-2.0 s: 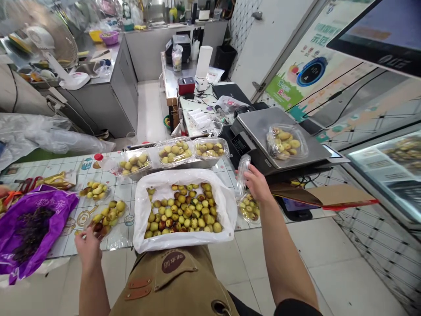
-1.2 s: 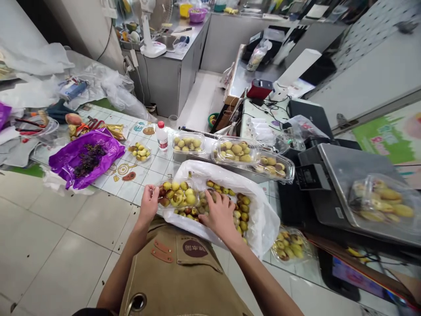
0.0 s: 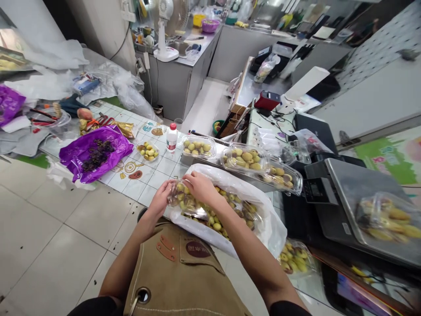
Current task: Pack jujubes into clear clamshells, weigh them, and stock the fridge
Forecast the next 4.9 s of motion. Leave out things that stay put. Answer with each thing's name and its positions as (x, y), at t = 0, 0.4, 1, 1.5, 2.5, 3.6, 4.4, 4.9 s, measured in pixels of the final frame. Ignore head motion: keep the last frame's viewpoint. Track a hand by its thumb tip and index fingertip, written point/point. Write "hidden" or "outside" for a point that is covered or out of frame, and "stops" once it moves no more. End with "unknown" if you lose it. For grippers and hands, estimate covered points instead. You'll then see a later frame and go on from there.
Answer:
clear clamshell of jujubes: (186, 198) (183, 199) (188, 204) (174, 207) (155, 183) stops
clear clamshell of jujubes: (147, 151) (147, 151) (147, 151) (147, 151) hidden (187, 194) (191, 202) (200, 227)
clear plastic lid: (186, 197) (182, 198) (188, 203) (174, 205) (156, 181) stops
clear plastic lid: (249, 212) (249, 212) (249, 212) (249, 212) (236, 207) (189, 191) (192, 201) (207, 228)
left hand: (173, 182)/(176, 181) (174, 186)/(176, 182) (175, 190)/(177, 186) (157, 186)/(163, 188) unknown
right hand: (184, 181)/(183, 180) (177, 181)/(179, 182) (202, 190)/(207, 201) (187, 222)/(196, 225) (229, 218)/(239, 203) (194, 195)/(196, 184) (200, 220)/(206, 216) (212, 248)/(219, 251)

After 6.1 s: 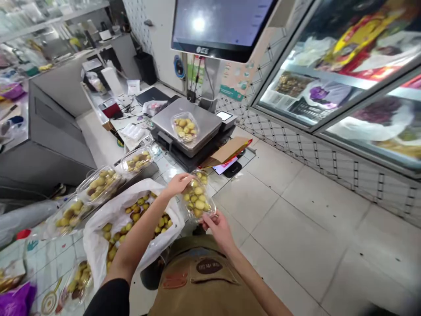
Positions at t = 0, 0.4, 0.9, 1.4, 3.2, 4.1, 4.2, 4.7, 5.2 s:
clear clamshell of jujubes: (197, 198) (200, 187) (209, 196) (301, 197) hidden (292, 34) (303, 35) (346, 41) (377, 34)
clear plastic lid: (197, 197) (200, 185) (209, 194) (301, 196) hidden (294, 33) (304, 34) (348, 40) (379, 33)
glass fridge door: (332, 70) (332, 70) (332, 70) (332, 70) outside hidden hidden hidden outside
left hand: (193, 175)/(194, 180) (198, 175)/(192, 166) unknown
right hand: (203, 212)/(208, 217) (198, 200)/(201, 206) (218, 200)/(216, 200) (326, 200)/(319, 192) (317, 23)/(321, 24) unknown

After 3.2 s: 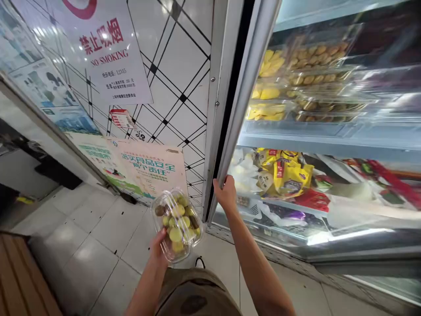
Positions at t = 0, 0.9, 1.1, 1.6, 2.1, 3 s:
clear clamshell of jujubes: hidden (190, 213) (208, 224) (296, 264) (360, 280) outside
clear plastic lid: hidden (191, 212) (210, 223) (298, 263) (361, 277) outside

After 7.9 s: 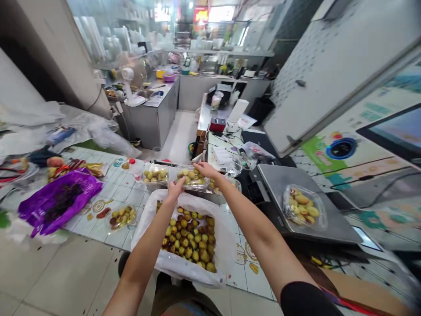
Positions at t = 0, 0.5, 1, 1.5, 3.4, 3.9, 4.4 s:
clear clamshell of jujubes: (191, 177) (278, 260) hidden hidden hidden hidden hidden

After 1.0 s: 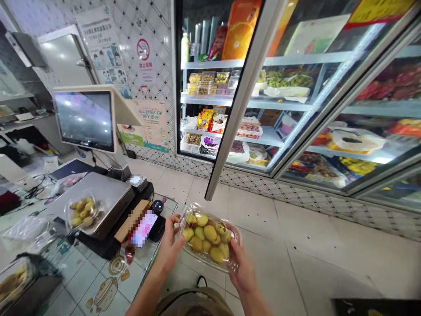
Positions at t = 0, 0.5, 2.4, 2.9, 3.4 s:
clear clamshell of jujubes: (207, 237) (213, 172) (229, 83) (222, 80) (222, 80)
left hand: (183, 234)/(181, 224) (198, 162)/(197, 163) (227, 80)/(226, 79) (216, 78)/(216, 79) (203, 104)/(202, 104)
right hand: (230, 236)/(223, 224) (226, 163)/(221, 163) (237, 79)/(238, 78) (233, 78)/(235, 77) (197, 129)/(197, 130)

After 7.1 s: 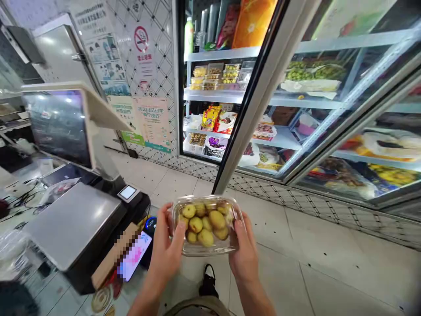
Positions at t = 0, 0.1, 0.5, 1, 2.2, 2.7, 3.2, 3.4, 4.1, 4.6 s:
clear clamshell of jujubes: (205, 224) (240, 198) (230, 161) (200, 118) (239, 80) (238, 79) (237, 79) (235, 77) hidden hidden
left hand: (180, 218)/(174, 206) (212, 194)/(205, 186) (211, 154)/(205, 154) (191, 117)/(188, 121) (233, 78)/(231, 79) (234, 84)/(238, 77) (232, 87)/(236, 78) (235, 84)/(237, 75) (218, 147)/(218, 150) (211, 223)/(221, 229)
right hand: (227, 220)/(221, 209) (267, 198)/(259, 193) (247, 162)/(245, 159) (211, 115)/(211, 117) (247, 77)/(247, 81) (244, 77)/(246, 80) (241, 83)/(245, 81) (235, 97)/(239, 97) (208, 149)/(206, 157) (184, 191)/(184, 197)

